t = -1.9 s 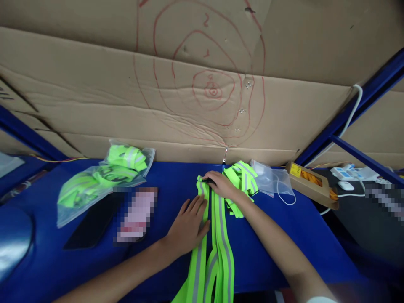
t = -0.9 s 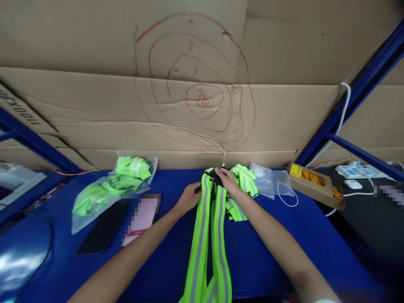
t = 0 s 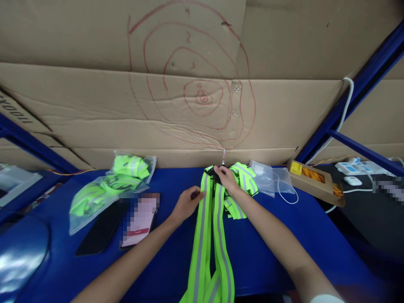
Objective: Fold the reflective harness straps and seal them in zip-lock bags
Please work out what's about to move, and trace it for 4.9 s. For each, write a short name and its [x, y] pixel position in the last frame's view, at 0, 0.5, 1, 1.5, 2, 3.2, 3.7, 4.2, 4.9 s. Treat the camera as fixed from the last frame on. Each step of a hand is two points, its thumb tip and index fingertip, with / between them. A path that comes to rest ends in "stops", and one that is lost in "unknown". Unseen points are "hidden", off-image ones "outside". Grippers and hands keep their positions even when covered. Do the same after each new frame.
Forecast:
neon green reflective harness: [210, 238] [210, 239] [210, 236] [212, 232] [212, 236] [216, 232] [218, 238] [218, 239] [213, 244]
left hand: [207, 193]/[201, 199] [205, 200]/[200, 205] [203, 227]/[197, 235] [197, 292]/[217, 263] [212, 203]/[209, 186] [221, 221]/[224, 204] [219, 224]/[220, 199] [220, 225]/[217, 199] [217, 227]/[223, 209]
right hand: [215, 166]/[219, 175] [214, 166]/[217, 176] [216, 165]/[220, 174] [212, 168]/[217, 174] [212, 168]/[217, 174] [204, 182]/[202, 180] [212, 190]/[200, 181] [212, 189]/[205, 177] [210, 188]/[204, 190]

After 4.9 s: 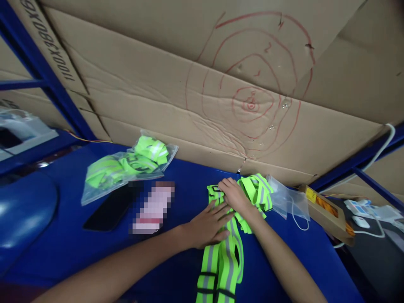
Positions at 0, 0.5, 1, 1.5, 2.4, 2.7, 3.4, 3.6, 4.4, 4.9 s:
neon green reflective harness: [222, 251] [225, 248] [220, 245] [220, 246] [222, 253] [213, 239] [215, 237] [213, 237] [210, 233] [208, 231]
left hand: [229, 234]/[237, 216] [225, 234]/[234, 223] [165, 208]/[165, 191] [209, 228]/[220, 210] [234, 257]/[243, 236] [213, 194]/[209, 180] [218, 197]/[211, 185] [225, 204]/[218, 193] [217, 192]/[220, 194] [213, 205]/[215, 202]
right hand: [225, 192]/[219, 192] [222, 197]/[215, 184] [221, 196]/[215, 185] [221, 197]/[216, 182] [216, 197]/[215, 186] [216, 195]/[217, 183] [215, 197]/[214, 182] [215, 195]/[214, 180] [218, 191]/[214, 188] [217, 191]/[214, 179]

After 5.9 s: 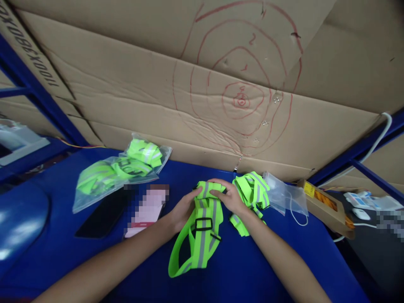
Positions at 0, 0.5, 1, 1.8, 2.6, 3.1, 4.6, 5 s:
neon green reflective harness: [201, 227] [199, 225] [193, 200] [193, 196] [198, 197] [200, 202] [209, 199] [212, 206]
left hand: [205, 190]/[212, 196] [205, 190]/[209, 194] [188, 176]/[196, 179] [185, 172]/[190, 175] [200, 185]/[195, 170] [204, 192]/[201, 174] [212, 204]/[212, 189] [217, 210]/[211, 193]
right hand: [210, 191]/[207, 183] [209, 199]/[204, 190] [208, 187]/[203, 202] [190, 217]/[191, 214] [208, 189]/[208, 191] [220, 182]/[213, 181] [214, 194]/[213, 174] [212, 206]/[205, 188]

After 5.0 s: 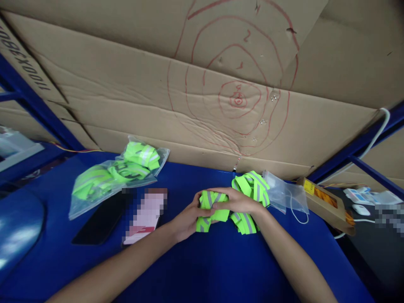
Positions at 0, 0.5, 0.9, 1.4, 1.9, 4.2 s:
neon green reflective harness: [212, 208] [210, 191] [200, 196] [207, 196] [208, 193] [247, 213]
clear zip-lock bag: [276, 191] [276, 191] [276, 191] [276, 191] [276, 191] [214, 187]
left hand: [217, 211]/[211, 194] [209, 193]/[213, 187] [202, 189]/[199, 183] [206, 201]/[197, 179] [205, 213]/[207, 183] [210, 199]/[219, 189]
right hand: [212, 208]/[205, 189] [214, 194]/[207, 178] [203, 205]/[198, 189] [207, 204]/[208, 178] [204, 203]/[211, 177] [251, 192]/[244, 189]

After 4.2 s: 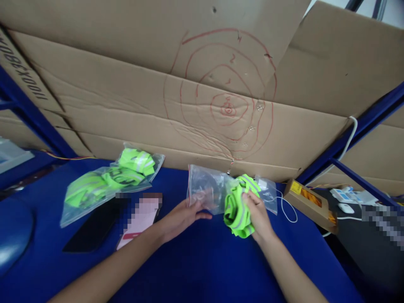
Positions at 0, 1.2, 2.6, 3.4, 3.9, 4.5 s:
neon green reflective harness: [239, 213] [222, 267] [220, 227] [214, 237] [214, 241] [213, 241]
clear zip-lock bag: [208, 190] [191, 220] [181, 242] [177, 261] [178, 264] [177, 270]
left hand: [203, 200]/[213, 191] [203, 260]/[220, 208] [212, 246]/[217, 200] [206, 250]/[210, 230] [216, 246]/[210, 235] [221, 247]/[206, 236]
right hand: [242, 192]/[236, 190] [212, 262]/[205, 250] [219, 216]/[219, 211] [216, 234]/[212, 227] [217, 238]/[209, 230] [213, 230]/[210, 228]

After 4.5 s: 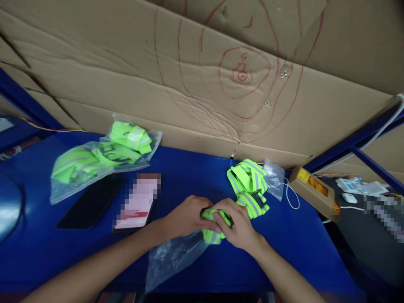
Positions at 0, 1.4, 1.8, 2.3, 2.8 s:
neon green reflective harness: [214, 226] [210, 219] [205, 205] [183, 243] [185, 238]
clear zip-lock bag: [177, 251] [189, 240] [191, 229] [184, 245] [186, 241]
left hand: [223, 233]/[207, 219] [220, 206]/[221, 190] [211, 188]/[211, 181] [218, 207]/[219, 197] [215, 198]/[214, 189]
right hand: [215, 216]/[212, 213] [223, 199]/[218, 196] [214, 215]/[218, 187] [211, 227]/[203, 206] [213, 221]/[206, 201]

